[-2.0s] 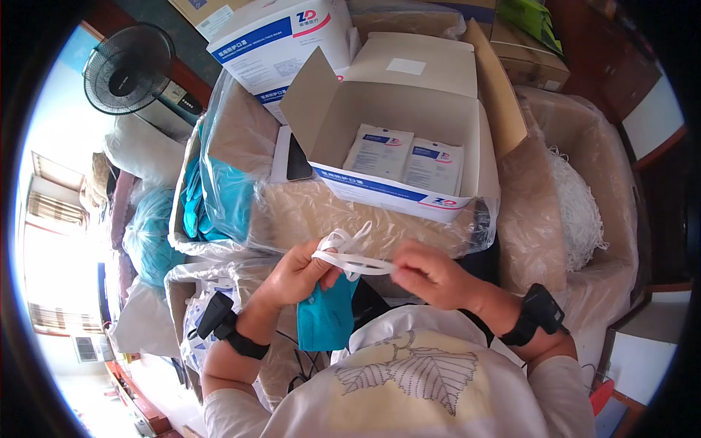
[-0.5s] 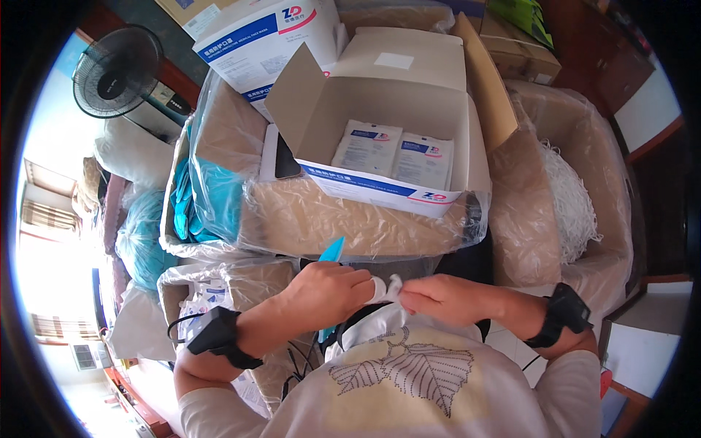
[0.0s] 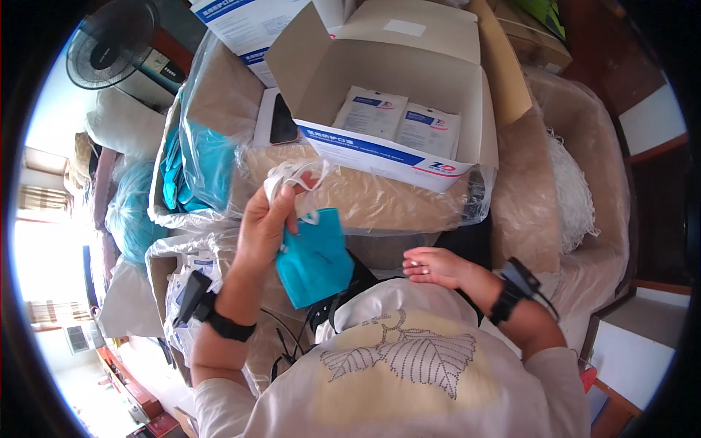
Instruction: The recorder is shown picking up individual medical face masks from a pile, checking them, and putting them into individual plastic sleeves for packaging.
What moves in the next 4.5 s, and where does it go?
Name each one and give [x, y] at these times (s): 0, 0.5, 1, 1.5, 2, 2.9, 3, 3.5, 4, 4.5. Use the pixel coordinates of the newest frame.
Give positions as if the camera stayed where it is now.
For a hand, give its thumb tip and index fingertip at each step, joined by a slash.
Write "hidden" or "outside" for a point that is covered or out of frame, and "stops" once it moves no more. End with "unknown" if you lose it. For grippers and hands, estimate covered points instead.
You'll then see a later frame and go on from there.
teal folded face masks: [313, 261] [355, 236] [383, 239] [370, 252] [368, 252] [260, 206] [239, 215] [292, 248] [341, 253] [339, 261]
bunch of white elastic straps: [294, 177] [341, 162] [424, 210] [393, 219] [387, 222] [395, 271] [415, 260] [351, 267] [367, 250] [366, 250]
left hand: [288, 185]/[306, 179] [349, 169]/[356, 174] [359, 213]/[360, 186] [376, 211]/[372, 205] [373, 209]/[367, 211] [248, 180]/[248, 188] [217, 179]/[226, 191] [291, 195]/[341, 180] [358, 212]/[347, 214] [350, 219]/[342, 214]
right hand: [413, 255]/[407, 260] [345, 250]/[351, 214] [398, 239]/[385, 228] [376, 250]/[365, 235] [372, 266]/[359, 251] [393, 285]/[408, 285] [417, 266]/[428, 268] [320, 238]/[318, 211] [354, 243]/[355, 224] [357, 251]/[363, 245]

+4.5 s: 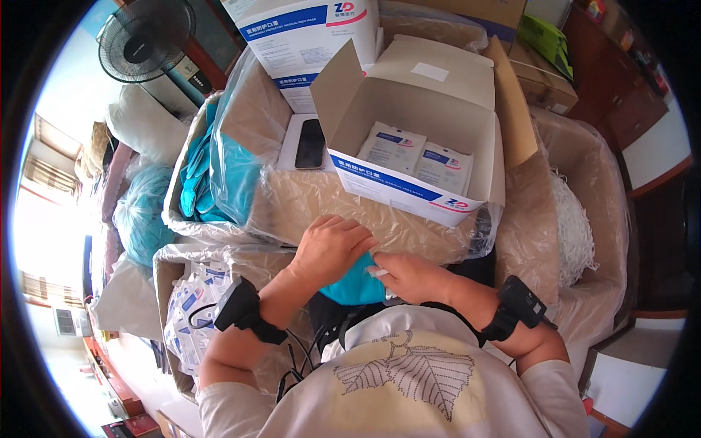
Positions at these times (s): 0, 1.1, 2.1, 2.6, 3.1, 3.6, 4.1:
teal folded face masks: [355, 283] [370, 234] [233, 192] [237, 206] [195, 171] hidden hidden
bunch of white elastic straps: [381, 274] [413, 250] [595, 225] hidden hidden hidden hidden
white and blue mask packets: [444, 169] [444, 169] [444, 169] [444, 169] [444, 169] [446, 187] [446, 170]
left hand: [370, 244]/[363, 239] [387, 180]/[376, 190] [196, 158]/[218, 171] [215, 202]/[232, 194] [179, 174]/[179, 172] [388, 196]/[394, 171] [388, 187]/[394, 174]
right hand: [374, 274]/[379, 269] [411, 259]/[411, 263] [624, 197]/[614, 191] [590, 161]/[585, 159] [494, 118]/[490, 123] [440, 177]/[455, 171] [447, 150]/[449, 140]

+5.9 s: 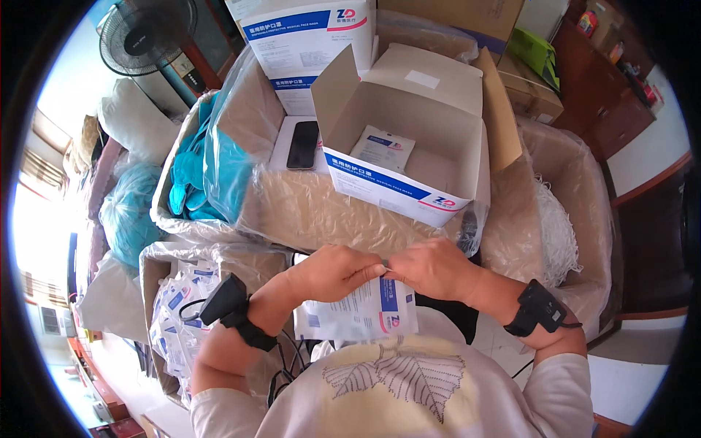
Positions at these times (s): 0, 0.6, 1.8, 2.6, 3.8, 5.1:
white and blue mask packets: [357, 307] [384, 294] [354, 265] [336, 251] [205, 291] hidden
teal face mask with white straps: hidden hidden [352, 232] [339, 228] [364, 194] [321, 219]
left hand: [381, 270]/[372, 274] [390, 230]/[393, 252] [346, 191]/[350, 205] [307, 191]/[313, 198] [207, 297]/[214, 293] [297, 204]/[310, 202]
right hand: [391, 276]/[402, 269] [401, 255]/[417, 249] [379, 287]/[399, 281] [352, 236]/[360, 237] [406, 182]/[394, 176] [424, 286]/[419, 295]

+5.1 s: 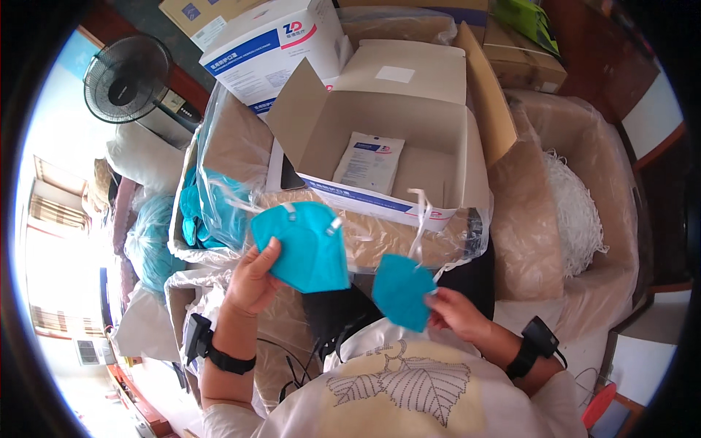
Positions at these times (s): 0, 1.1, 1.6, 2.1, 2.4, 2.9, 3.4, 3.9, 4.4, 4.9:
teal face mask with white straps: [301, 247] [366, 275] [352, 285] [350, 289] [348, 274] [311, 288] [250, 256] [279, 257] [279, 299] [328, 339]
teal face mask with white straps: [403, 291] [353, 288] [357, 279] [354, 285] [350, 271] [313, 288] [252, 256] [281, 257] [281, 298] [330, 341]
left hand: [273, 238]/[290, 231] [360, 269]/[360, 268] [355, 272]/[352, 242] [350, 273]/[349, 250] [343, 249]/[342, 224] [333, 212]/[327, 229] [276, 163]/[267, 173] [305, 159]/[294, 173] [300, 257]/[301, 236] [379, 310]/[385, 283]
right hand: [426, 296]/[423, 305] [394, 310]/[386, 313] [372, 287]/[382, 281] [374, 280]/[368, 266] [366, 270]/[369, 261] [378, 284]/[371, 286] [379, 275]/[372, 261] [336, 302]/[335, 284] [367, 297]/[376, 305] [380, 302]/[393, 311]

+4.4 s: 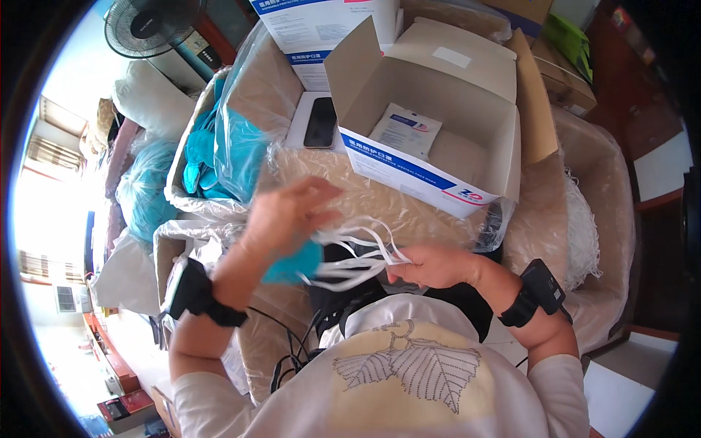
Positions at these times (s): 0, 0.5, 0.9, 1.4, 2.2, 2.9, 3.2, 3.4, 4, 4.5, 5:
teal face mask with white straps: [294, 261] [342, 312] [324, 312] [303, 323] [326, 310] [310, 304] [265, 286] [303, 287] [326, 292] [309, 307] [305, 312]
teal face mask with white straps: [296, 261] [344, 314] [326, 315] [305, 325] [328, 311] [312, 306] [270, 288] [308, 288] [331, 294] [311, 309] [307, 314]
left hand: [330, 218]/[336, 195] [403, 287]/[410, 260] [391, 284]/[381, 286] [376, 313]/[356, 311] [381, 259]/[384, 271] [374, 276]/[355, 278] [296, 224]/[301, 248] [337, 219]/[340, 246] [367, 226]/[372, 246] [375, 273]/[373, 274] [374, 289]/[367, 291]
right hand: [392, 271]/[397, 282] [405, 279]/[413, 290] [394, 288]/[405, 298] [425, 316]/[434, 317] [395, 269]/[394, 281] [410, 279]/[416, 285] [500, 272]/[502, 281] [440, 229]/[427, 240] [374, 252]/[370, 267] [381, 275]/[382, 282] [395, 290]/[401, 303]

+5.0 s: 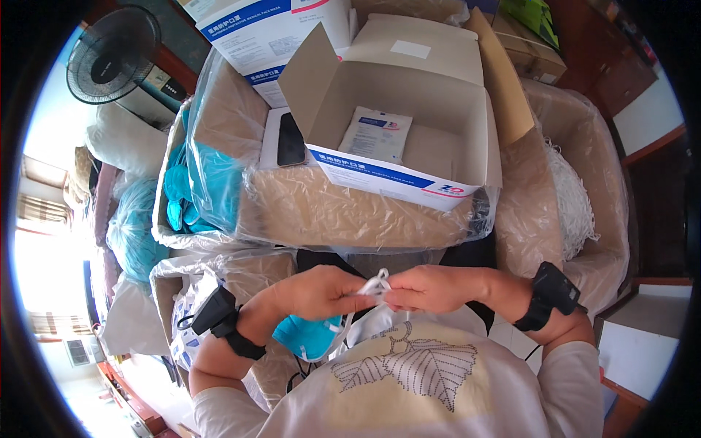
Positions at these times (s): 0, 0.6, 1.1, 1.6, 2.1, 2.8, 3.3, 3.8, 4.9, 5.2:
teal face mask with white straps: [306, 335] [286, 315] [326, 283] [329, 279] [309, 267] [314, 261] [340, 251] [338, 266] [293, 253] [316, 261]
teal face mask with white straps: [308, 337] [291, 317] [330, 283] [338, 277] [321, 266] [319, 259] [344, 249] [342, 266] [371, 263] [358, 258]
left hand: [369, 302]/[363, 304] [300, 252]/[313, 264] [306, 207]/[306, 187] [305, 201]/[293, 178] [263, 204]/[251, 175] [271, 189]/[251, 160] [320, 204]/[323, 186] [350, 213]/[337, 229] [277, 198]/[307, 206] [308, 204]/[340, 219]
right hand: [390, 299]/[398, 310] [444, 265]/[438, 273] [374, 313]/[374, 281] [345, 317]/[344, 247] [346, 312]/[344, 257] [363, 254]/[368, 244] [357, 252]/[357, 244] [351, 252]/[367, 254] [383, 245]/[384, 261] [375, 251]/[377, 274]

